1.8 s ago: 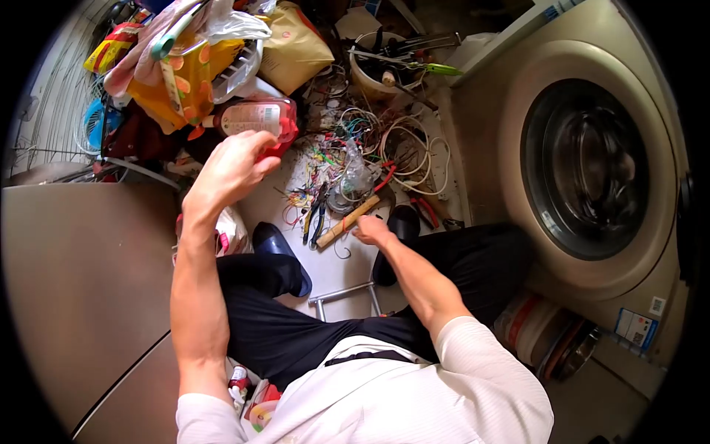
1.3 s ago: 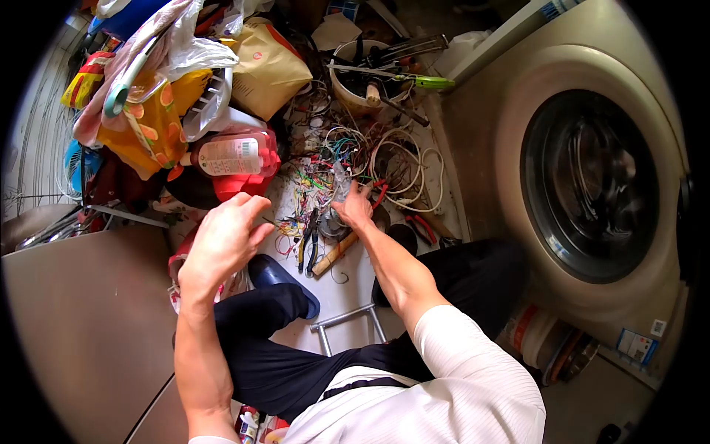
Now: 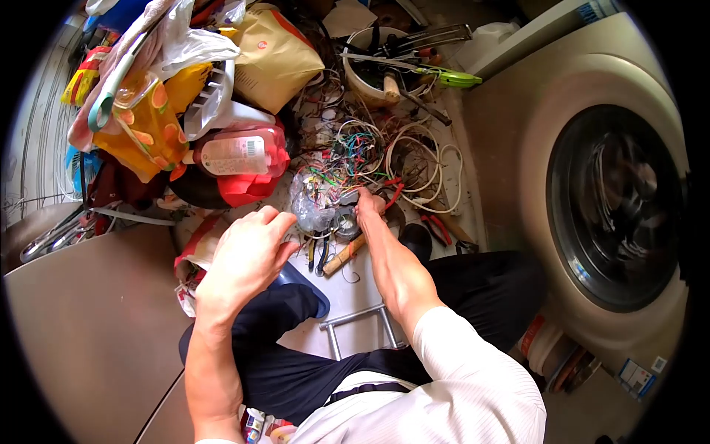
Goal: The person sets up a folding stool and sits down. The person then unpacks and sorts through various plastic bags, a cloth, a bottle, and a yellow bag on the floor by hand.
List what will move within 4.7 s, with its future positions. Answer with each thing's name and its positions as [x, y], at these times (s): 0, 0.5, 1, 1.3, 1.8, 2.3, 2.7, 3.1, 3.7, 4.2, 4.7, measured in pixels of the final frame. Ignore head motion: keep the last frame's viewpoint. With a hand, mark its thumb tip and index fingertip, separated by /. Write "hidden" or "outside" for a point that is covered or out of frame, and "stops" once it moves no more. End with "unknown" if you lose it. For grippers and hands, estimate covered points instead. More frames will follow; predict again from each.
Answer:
crumpled clear plastic bag: [309, 208] [309, 208] [309, 208] [310, 206] [351, 170] [343, 195] stops
small metal utility knife: [349, 198] [356, 217] [354, 205] [364, 195] [382, 175] [378, 173] [366, 214] [350, 226] [353, 228] [430, 176] [586, 290]
pink towel: [105, 83] [105, 83] [105, 83] [105, 83] [105, 83] [105, 83] [105, 83] [82, 67] [127, 45] hidden [407, 387]
left hand: [291, 248]/[290, 223] [284, 251]/[281, 227] [279, 248]/[275, 224] [273, 246]/[269, 221] [252, 238]/[246, 214] [256, 228]/[249, 205] [126, 140]/[80, 140] [154, 66]/[143, 58] [149, 54]/[154, 58] unknown
right hand: [361, 187]/[361, 199] [351, 225]/[362, 217] [356, 214]/[365, 200] [330, 211]/[341, 189] [372, 176]/[379, 173] [392, 182]/[398, 176] [385, 225]/[383, 213] [368, 233]/[365, 220] [372, 230]/[369, 219] [379, 211]/[371, 154] [556, 300]/[540, 297]

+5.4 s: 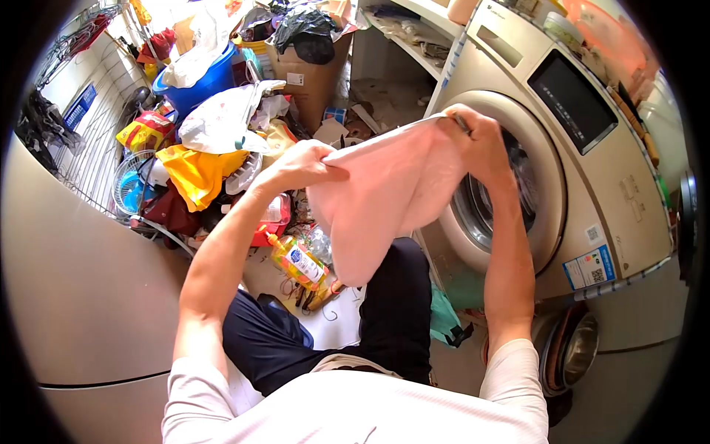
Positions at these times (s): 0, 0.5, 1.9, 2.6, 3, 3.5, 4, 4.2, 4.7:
small metal utility knife: [463, 123] [471, 296] hidden hidden hidden hidden hidden hidden hidden
pink towel: [383, 194] [357, 254] [404, 283] [423, 284] [418, 284] [426, 288] [425, 292] [421, 290] [424, 302]
left hand: [342, 176]/[339, 170] [299, 300]/[294, 295] [378, 306]/[384, 313] [397, 282]/[410, 285] [367, 285]/[359, 281] [415, 287]/[429, 291] [386, 296]/[379, 294] [396, 306]/[405, 317] [389, 324]/[389, 320]
right hand: [441, 123]/[444, 123] [470, 288]/[468, 279] [431, 306]/[427, 298] [444, 297]/[441, 293] [454, 305]/[456, 306] [457, 300]/[453, 300] [426, 314]/[419, 314] [426, 318]/[420, 317] [438, 340]/[434, 336]

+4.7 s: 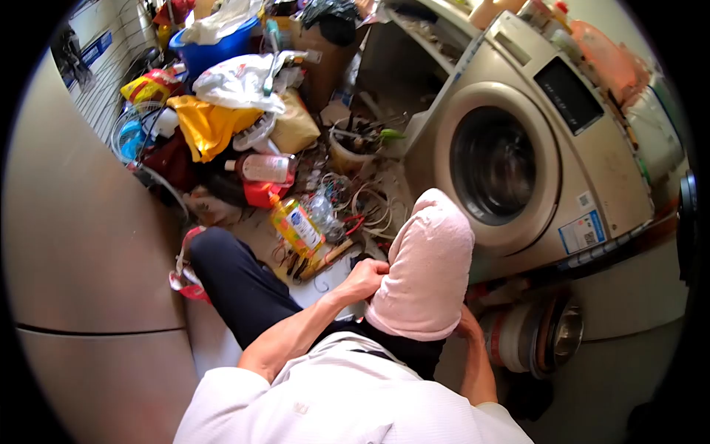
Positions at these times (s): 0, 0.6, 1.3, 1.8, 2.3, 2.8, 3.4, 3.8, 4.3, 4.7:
small metal utility knife: hidden [434, 161] [305, 168] [310, 168] hidden hidden [256, 174] [243, 141] [228, 99] [201, 147]
pink towel: [425, 269] [285, 163] stops
yellow dish soap pump bottle: [297, 226] [297, 226] [299, 223] [259, 194] [242, 173] [209, 171] [149, 83] [165, 83] stops
pink bottle with white label: [265, 168] [265, 168] [265, 168] [265, 168] [266, 162] [250, 179] [198, 57] [209, 60] stops
white plastic bag with orange print: [236, 82] [236, 82] [236, 82] [236, 82] [236, 82] [236, 82] [236, 82] [236, 82] [225, 76] [223, 111]
left hand: [398, 280]/[396, 278] [343, 247]/[332, 242] [297, 216]/[281, 214] [263, 182]/[237, 171] [248, 161]/[226, 151] [206, 142]/[178, 140] [188, 146]/[172, 142] [236, 132]/[226, 126] [193, 123]/[196, 132] [191, 123]/[200, 119]
right hand: [440, 305]/[434, 302] [420, 158]/[415, 156] [303, 174]/[304, 171] [303, 174]/[308, 170] [276, 174]/[282, 160] [272, 199]/[275, 199] [248, 178]/[252, 179] [251, 114]/[257, 91] [226, 101]/[225, 96] [204, 153]/[195, 139]

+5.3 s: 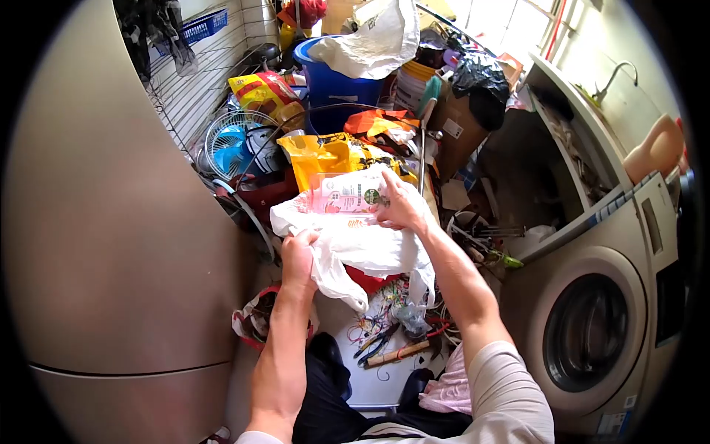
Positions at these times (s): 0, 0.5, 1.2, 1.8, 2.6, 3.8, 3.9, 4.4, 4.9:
small metal utility knife: [384, 203] [396, 204] [420, 244] [453, 327] [456, 317] [439, 342] [447, 329] [423, 335] [431, 329]
pink bottle with white label: [348, 194] [361, 165] [288, 145] stops
white plastic bag with orange print: [355, 244] [345, 237] [353, 237] [372, 324] [376, 325] [384, 361] [379, 353] [333, 308] [318, 288]
left hand: [313, 231]/[321, 222] [308, 227]/[317, 215] [309, 224]/[316, 213] [344, 279]/[350, 283] [347, 277]/[331, 278] [387, 337]/[388, 334] [380, 328]/[382, 325] [342, 270]/[340, 266] [245, 280]/[252, 278]
right hand: [382, 215]/[386, 171] [383, 209]/[393, 195] [412, 246]/[413, 239] [436, 327]/[435, 323] [442, 318]/[439, 318] [423, 342]/[413, 332] [434, 328]/[424, 321] [411, 335]/[407, 328] [426, 313]/[413, 312]

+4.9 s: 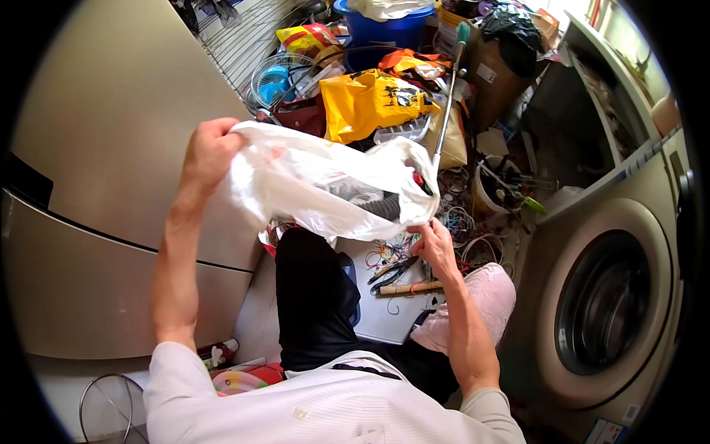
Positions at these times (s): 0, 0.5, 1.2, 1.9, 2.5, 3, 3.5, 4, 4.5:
small metal utility knife: [426, 237] [435, 232] [438, 231] [450, 175] hidden hidden hidden [357, 192] [425, 202]
white plastic bag with orange print: [327, 186] [242, 248] [261, 304] stops
long-handled teal brush: [448, 105] [448, 105] [448, 105] [451, 101] [453, 93] [451, 55] [335, 44] [276, 83] [283, 91]
left hand: [243, 134]/[251, 137] [177, 242]/[174, 254] [260, 252]/[255, 252] [395, 161]/[390, 149] [430, 141]/[421, 137] [435, 149]/[429, 148] [366, 94]/[362, 93] [317, 92]/[316, 91] [355, 110]/[333, 106]
right hand: [421, 217]/[413, 220] [419, 228]/[415, 228] [421, 228]/[417, 228] [437, 172]/[443, 178] [431, 162]/[436, 164] [429, 165]/[438, 155] [354, 140]/[359, 129] [350, 201]/[359, 196] [422, 206]/[428, 197]

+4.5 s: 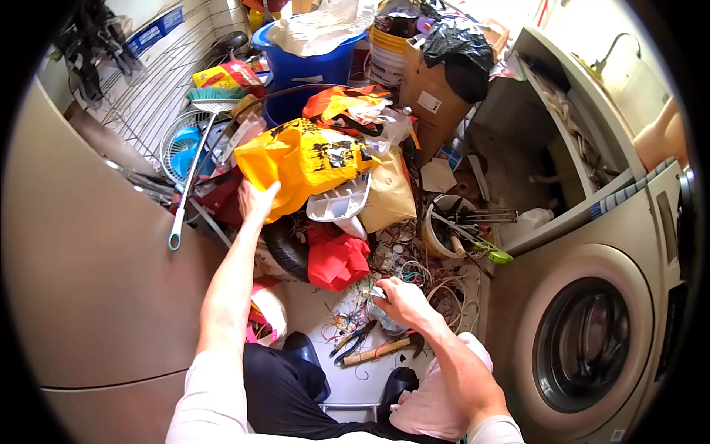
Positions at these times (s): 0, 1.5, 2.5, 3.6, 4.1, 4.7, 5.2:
small metal utility knife: [378, 293] [414, 274] [419, 327] [424, 348] [423, 342] [418, 345] [417, 341]
yellow bag with black print: [297, 162] [301, 292] [369, 342] [379, 351] [366, 345] stops
left hand: [279, 183]/[254, 178] [327, 221]/[288, 243] [353, 343]/[353, 338] [350, 352]/[350, 337] [363, 360]/[366, 353] [364, 349]/[351, 343] [385, 377]/[374, 368]
right hand: [375, 300]/[380, 286] [397, 283]/[396, 274] [409, 332]/[412, 329] [425, 361]/[423, 339] [421, 355]/[417, 335] stops

